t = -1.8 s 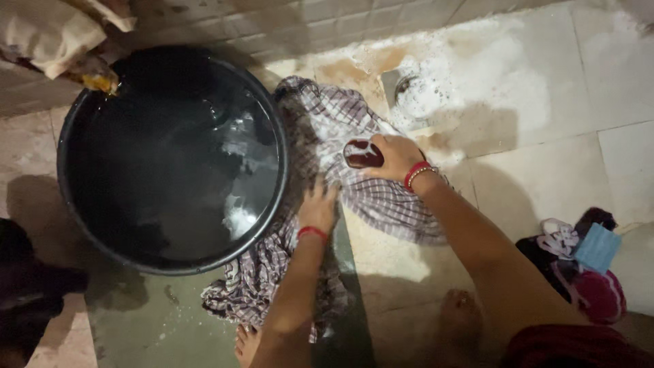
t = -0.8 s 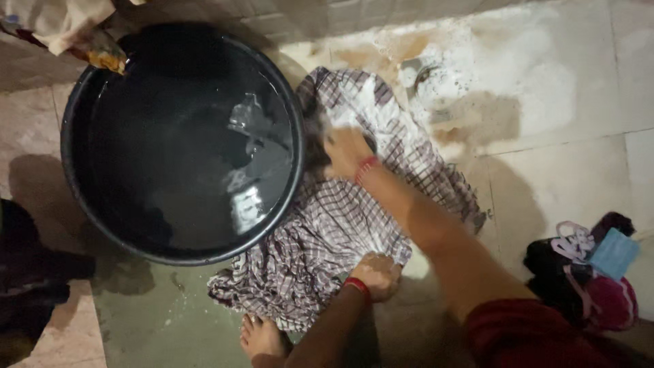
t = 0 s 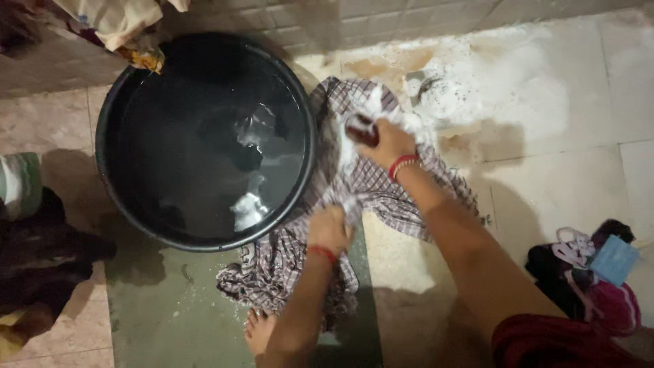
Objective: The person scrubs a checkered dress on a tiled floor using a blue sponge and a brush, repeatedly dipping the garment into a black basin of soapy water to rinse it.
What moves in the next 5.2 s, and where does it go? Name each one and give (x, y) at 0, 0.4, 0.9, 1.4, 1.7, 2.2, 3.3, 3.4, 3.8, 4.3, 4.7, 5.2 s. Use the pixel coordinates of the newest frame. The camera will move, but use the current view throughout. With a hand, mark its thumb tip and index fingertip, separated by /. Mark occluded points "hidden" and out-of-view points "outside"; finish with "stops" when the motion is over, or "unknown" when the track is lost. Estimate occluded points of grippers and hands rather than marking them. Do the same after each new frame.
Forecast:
purple and white checkered dress: (342, 194) (346, 212) (346, 213) (350, 210) (350, 207) (344, 226) (349, 193) (349, 197) (362, 199) (370, 191) (351, 192) (322, 222)
dark brown scrub brush: (363, 131) (352, 129) (335, 121) (353, 133) (354, 135) (382, 139) (417, 130) (418, 129) (417, 124) (415, 122) (413, 131) (383, 162)
left hand: (350, 227)/(340, 220) (373, 280)/(365, 265) (374, 281)/(366, 264) (352, 256)/(346, 230) (338, 213)/(335, 212) (332, 261)/(329, 262) (400, 181)/(395, 156) (388, 196)/(391, 168) (352, 143)/(332, 126) (373, 128)/(375, 115) (362, 214)/(353, 202) (358, 199)/(352, 177)
right hand: (354, 156)/(374, 135) (342, 163)/(356, 141) (334, 151)/(344, 124) (349, 159)/(368, 135) (345, 159)/(366, 142) (363, 155)/(373, 149) (406, 145)/(436, 112) (405, 146)/(435, 116) (405, 142)/(431, 108) (404, 141)/(434, 109) (402, 150)/(421, 120) (378, 183)/(395, 146)

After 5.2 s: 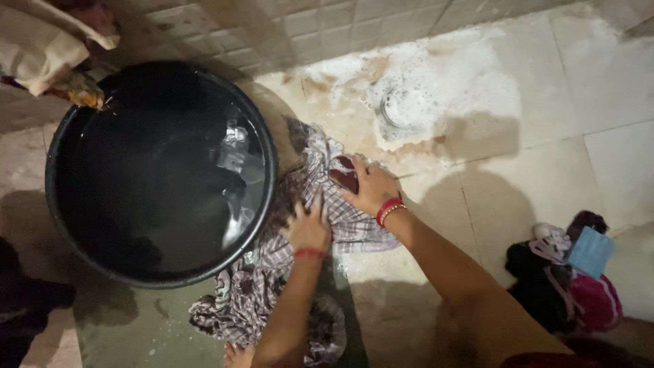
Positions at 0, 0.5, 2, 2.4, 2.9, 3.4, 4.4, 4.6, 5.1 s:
purple and white checkered dress: (291, 240) (290, 234) (294, 247) (297, 241) (300, 240) (300, 243) (291, 257) stops
dark brown scrub brush: (344, 174) (340, 168) (344, 198) (375, 232) (372, 215) (347, 188) (357, 248) (330, 162) (326, 156)
left hand: (326, 214)/(318, 192) (345, 235)/(338, 208) (376, 299)/(363, 271) (377, 302)/(361, 270) (375, 304)/(357, 273) (374, 303)/(359, 274) (361, 286)/(350, 280) stops
right hand: (342, 196)/(354, 157) (337, 189)/(350, 153) (323, 226)/(322, 188) (353, 256)/(348, 213) (352, 218)/(353, 212) (331, 212)/(324, 185) (327, 206)/(333, 186) (319, 186)/(323, 161) (325, 182)/(323, 154)

